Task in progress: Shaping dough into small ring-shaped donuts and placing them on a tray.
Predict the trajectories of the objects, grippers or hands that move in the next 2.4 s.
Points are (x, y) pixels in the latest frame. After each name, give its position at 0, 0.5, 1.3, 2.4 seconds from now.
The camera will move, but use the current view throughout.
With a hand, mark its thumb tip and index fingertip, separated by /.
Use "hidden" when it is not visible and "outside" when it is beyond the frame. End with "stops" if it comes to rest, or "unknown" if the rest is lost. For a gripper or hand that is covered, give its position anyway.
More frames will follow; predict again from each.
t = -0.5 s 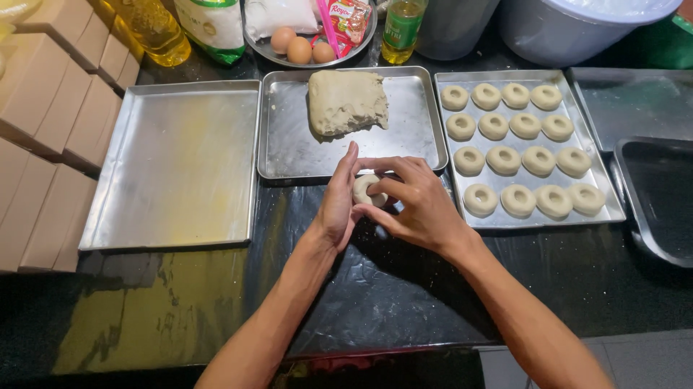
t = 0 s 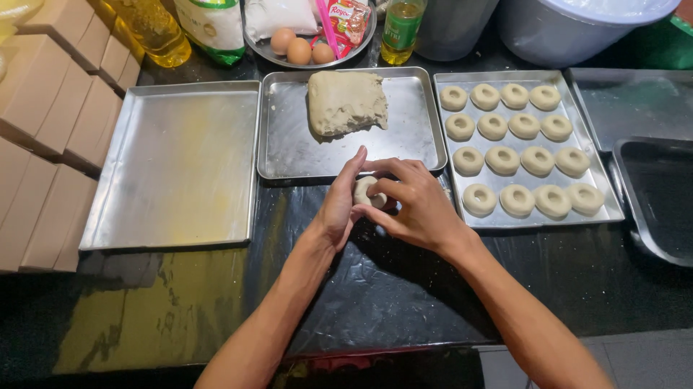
ring-shaped piece of dough: (368, 192) (371, 194) (364, 187) (387, 179)
left hand: (359, 150)/(391, 170) (363, 153)/(388, 169) (345, 146)/(377, 158) (374, 160)/(394, 169)
right hand: (366, 212)/(374, 198) (366, 212)/(376, 197) (370, 208)/(379, 191) (390, 172)/(387, 156)

